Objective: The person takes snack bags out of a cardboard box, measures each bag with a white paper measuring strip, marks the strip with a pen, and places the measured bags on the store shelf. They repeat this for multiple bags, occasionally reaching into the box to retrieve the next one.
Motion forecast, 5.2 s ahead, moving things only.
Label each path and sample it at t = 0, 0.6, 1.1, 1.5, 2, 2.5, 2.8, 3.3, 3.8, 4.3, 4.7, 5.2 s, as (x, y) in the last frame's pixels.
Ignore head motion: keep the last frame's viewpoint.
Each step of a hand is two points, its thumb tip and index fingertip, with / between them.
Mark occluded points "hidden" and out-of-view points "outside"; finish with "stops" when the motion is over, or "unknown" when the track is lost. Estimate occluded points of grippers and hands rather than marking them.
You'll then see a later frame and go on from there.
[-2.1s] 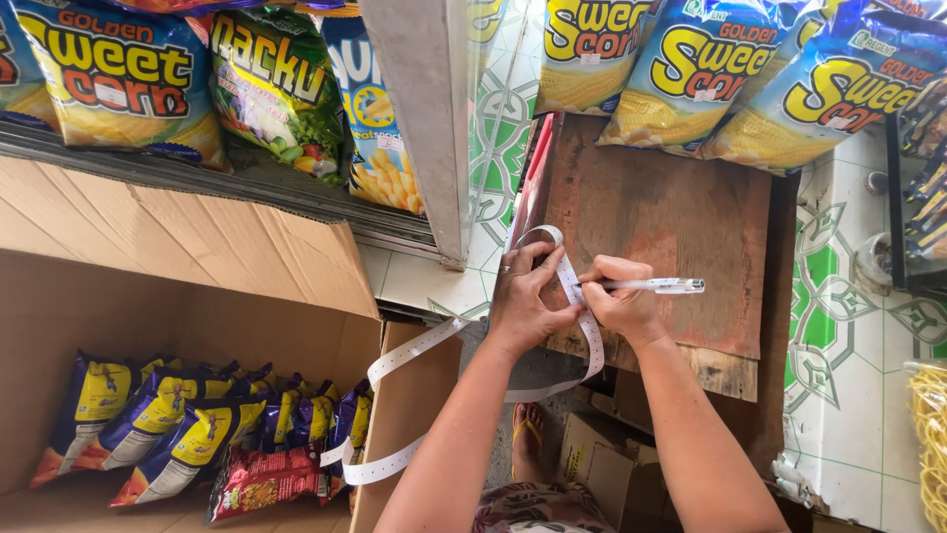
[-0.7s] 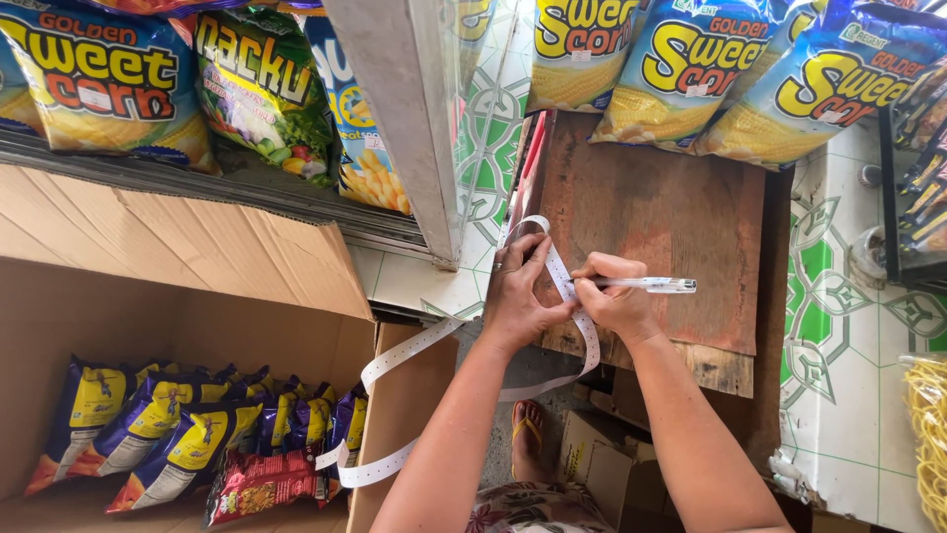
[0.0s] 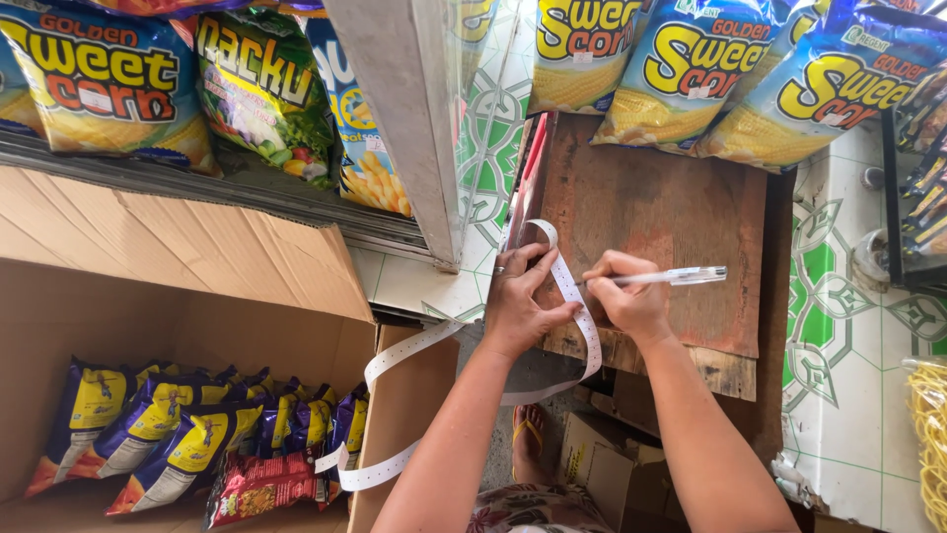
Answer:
clear ballpoint pen: (657, 277) (642, 293) (641, 294) (642, 293) (645, 289) (642, 294) (642, 298) (659, 283) (646, 301) (643, 301) (642, 301) (675, 306)
white paper strip: (568, 286) (569, 286) (568, 287) (568, 286) (569, 287) (566, 287) (566, 287) (567, 289) (566, 287) (563, 287) (565, 288) (551, 355)
left hand: (574, 310)/(555, 250) (574, 314)/(557, 246) (575, 315)/(556, 247) (574, 312)/(557, 251) (573, 315)/(555, 250) (571, 317)/(554, 251) (572, 317)/(555, 251) (573, 323)/(552, 248) (574, 322)/(553, 247) (572, 323)/(551, 248) (572, 323)/(551, 250) (557, 402)/(554, 375)
right hand: (598, 280)/(591, 286) (588, 286)/(587, 286) (588, 286)/(587, 288) (590, 285)/(588, 285) (589, 288)/(584, 290) (589, 291)/(584, 292) (589, 290)/(588, 294) (598, 290)/(593, 293) (592, 295)/(588, 297) (591, 295)/(589, 297) (593, 295)/(591, 298) (626, 278)/(617, 274)

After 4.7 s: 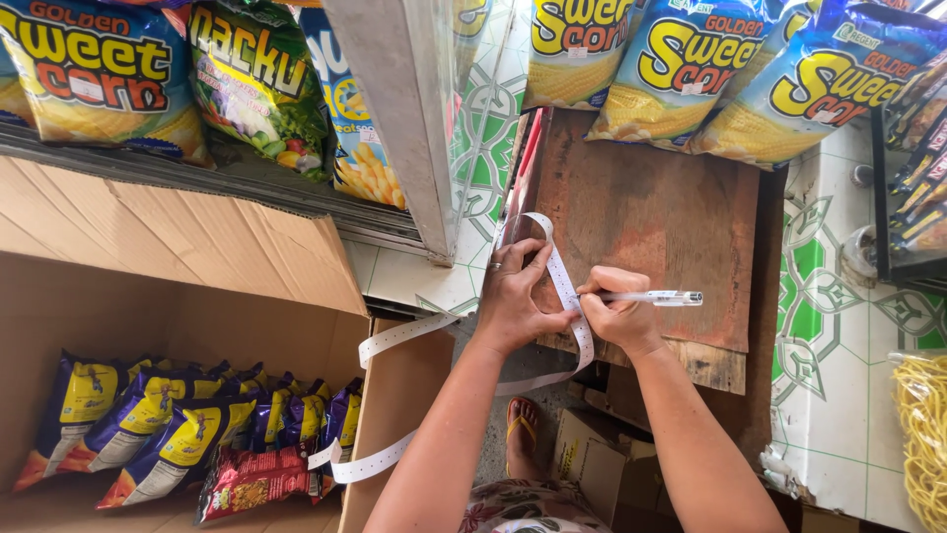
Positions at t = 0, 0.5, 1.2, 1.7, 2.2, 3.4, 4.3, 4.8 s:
clear ballpoint pen: (641, 298) (673, 303) (233, 373) (180, 442) (765, 271) (515, 492) (593, 328) (671, 210)
white paper strip: (564, 284) (549, 349) outside outside (471, 487) (455, 439) (488, 432) (487, 466)
purple Cheese Ring bag: (175, 447) (175, 447) (201, 438) (153, 451) (619, 369) (614, 332) (614, 332) (599, 295)
left hand: (570, 318)/(550, 246) (555, 396)/(551, 369) outside outside outside/(486, 505) (492, 481)/(485, 422) (505, 471)/(500, 419) (506, 517)/(517, 499)
right hand: (591, 292)/(590, 294) (625, 274)/(616, 270) (235, 394)/(247, 388) (204, 428)/(162, 437) (692, 291)/(691, 283) (526, 468)/(516, 462) (620, 314)/(613, 302) (632, 227)/(641, 236)

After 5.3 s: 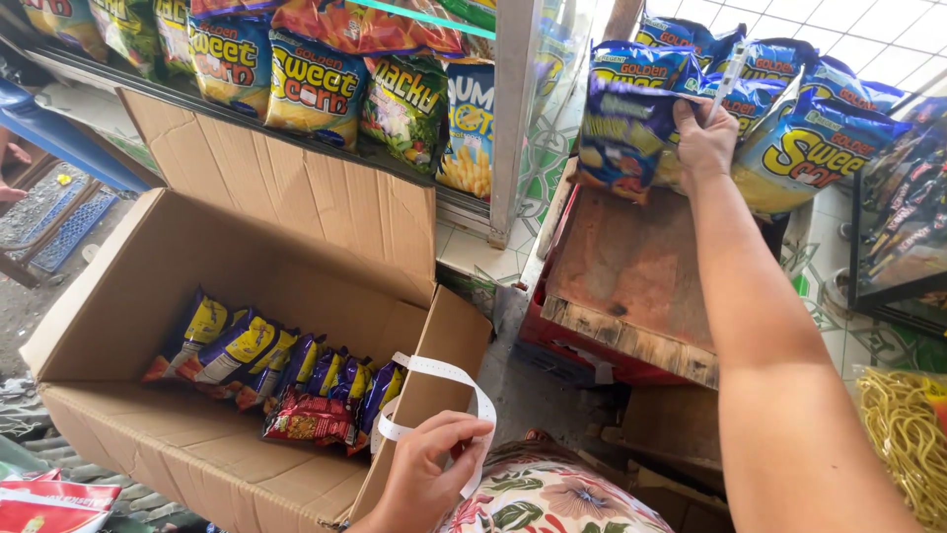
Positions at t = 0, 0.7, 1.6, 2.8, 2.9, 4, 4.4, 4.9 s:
clear ballpoint pen: (725, 86) (645, 262) (321, 294) (766, 245) (741, 282) (636, 285) (712, 284) (841, 201)
white paper strip: (479, 394) (467, 382) (486, 486) (609, 347) (614, 343) (538, 382) (545, 368) (598, 340)
purple Cheese Ring bag: (234, 349) (234, 349) (302, 348) (656, 318) (656, 318) (645, 312) (645, 305) (714, 247)
left hand: (481, 447)/(488, 429) (481, 462)/(477, 437) (476, 515)/(486, 502) (616, 371)/(604, 318) (626, 366)/(612, 313) (621, 378)/(635, 325) (625, 374)/(635, 321) (633, 359)/(635, 346)
right hand: (675, 101)/(675, 103) (611, 238)/(594, 240) (319, 313)/(328, 306) (732, 281)/(730, 264) (700, 308)/(701, 299) (665, 295)/(659, 287) (698, 291)/(719, 293) (770, 214)/(771, 210)

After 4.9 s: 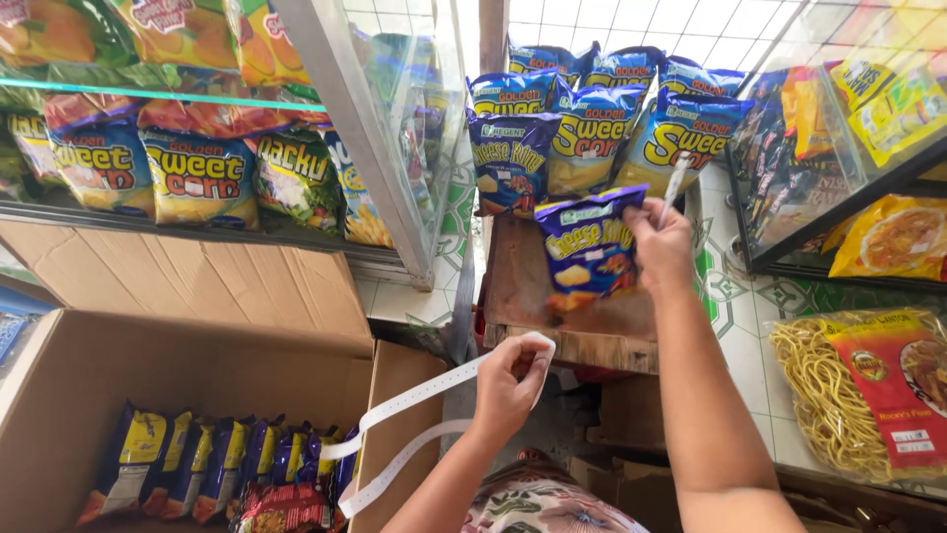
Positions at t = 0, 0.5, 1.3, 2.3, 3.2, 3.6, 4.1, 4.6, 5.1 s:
clear ballpoint pen: (672, 190) (674, 162) (486, 354) hidden (174, 470) (328, 387) (651, 331) (579, 390) (553, 391)
white paper strip: (511, 348) (509, 355) (437, 414) (365, 518) (360, 517) outside (445, 431) (512, 370) (502, 390)
purple Cheese Ring bag: (592, 246) (593, 196) stops
purple Cheese Ring bag: (126, 462) (126, 462) (126, 462) (166, 455) (173, 453) (228, 464) (543, 308) (559, 312) (559, 312)
left hand: (543, 358)/(543, 346) (535, 369)/(536, 357) (453, 466)/(452, 440) outside outside outside (459, 466)/(454, 434) (526, 392)/(501, 348) (536, 408)/(521, 355)
right hand: (626, 210)/(626, 207) (624, 169)/(639, 168) (456, 325)/(455, 332) (191, 488)/(164, 471) (191, 464)/(187, 461) (294, 415)/(294, 415) (595, 328)/(595, 327) (556, 390)/(552, 379) (550, 396)/(546, 385)

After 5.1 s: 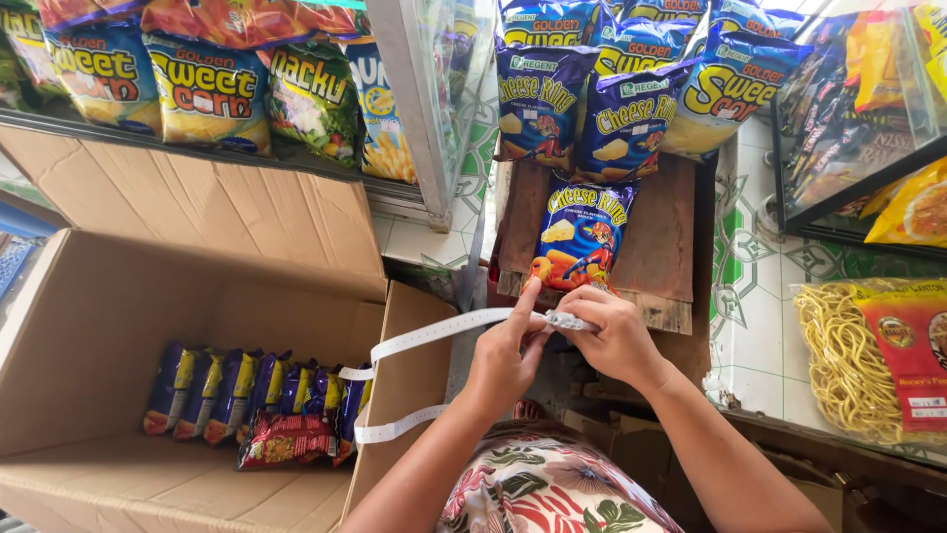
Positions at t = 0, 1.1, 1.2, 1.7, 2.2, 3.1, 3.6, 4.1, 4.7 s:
clear ballpoint pen: (565, 320) (662, 180) (681, 182) (855, 81) (731, 164) (724, 190) (735, 213) (359, 357) (330, 350)
white paper strip: (511, 315) (490, 318) (482, 332) (546, 313) (554, 300) (540, 272) (560, 232) (461, 426) hidden
purple Cheese Ring bag: (582, 235) (586, 240) (591, 241) (724, 132) (720, 125) (723, 145) (731, 157) stops
purple Cheese Ring bag: (266, 388) (266, 388) (266, 388) (266, 388) (266, 388) (266, 388) (266, 388) (266, 388) (311, 384)
left hand: (545, 337)/(534, 280) (550, 321)/(555, 269) (550, 323)/(555, 273) (551, 333)/(550, 287) (558, 320)/(559, 275) (573, 200)/(603, 145) (563, 235)/(554, 222) (465, 455)/(465, 443) (445, 489)/(445, 480)
right hand: (561, 325)/(558, 313) (624, 196)/(623, 200) (636, 205)/(634, 208) (808, 83)/(790, 99) (732, 172)/(743, 160) (666, 183)/(721, 182) (668, 201)/(720, 197) (350, 366)/(351, 365) (344, 361)/(341, 350)

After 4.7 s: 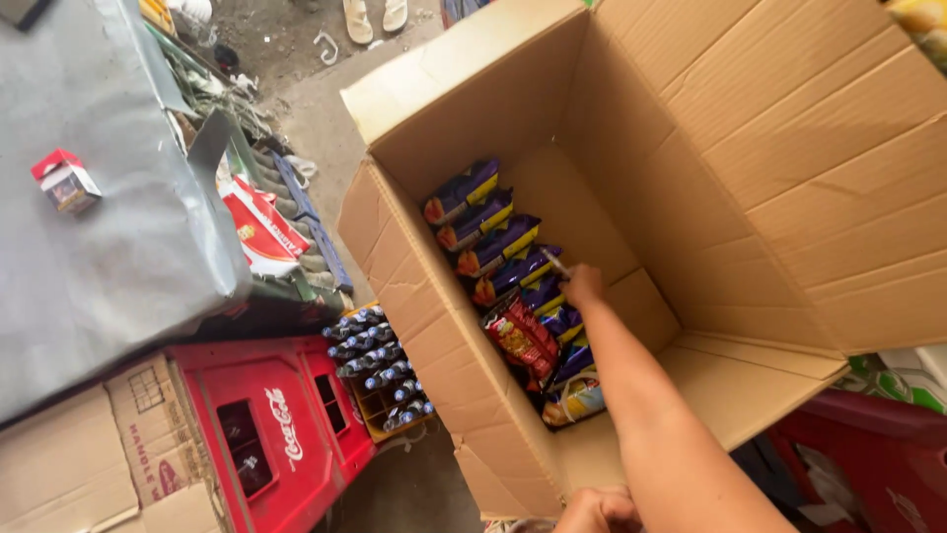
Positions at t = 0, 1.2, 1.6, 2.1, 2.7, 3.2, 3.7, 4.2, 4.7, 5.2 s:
clear ballpoint pen: (556, 264) outside outside outside outside outside outside outside (586, 261) (569, 244)
white paper strip: hidden outside outside outside (889, 523) outside outside outside (652, 493) (673, 475)
purple Cheese Ring bag: (518, 274) outside outside outside outside outside outside outside hidden hidden
left hand: (646, 532)/(650, 524) outside outside outside outside outside outside outside outside outside/(666, 531)
right hand: (559, 285)/(563, 273) outside outside outside outside outside outside outside (594, 289)/(589, 286) (578, 263)/(578, 253)

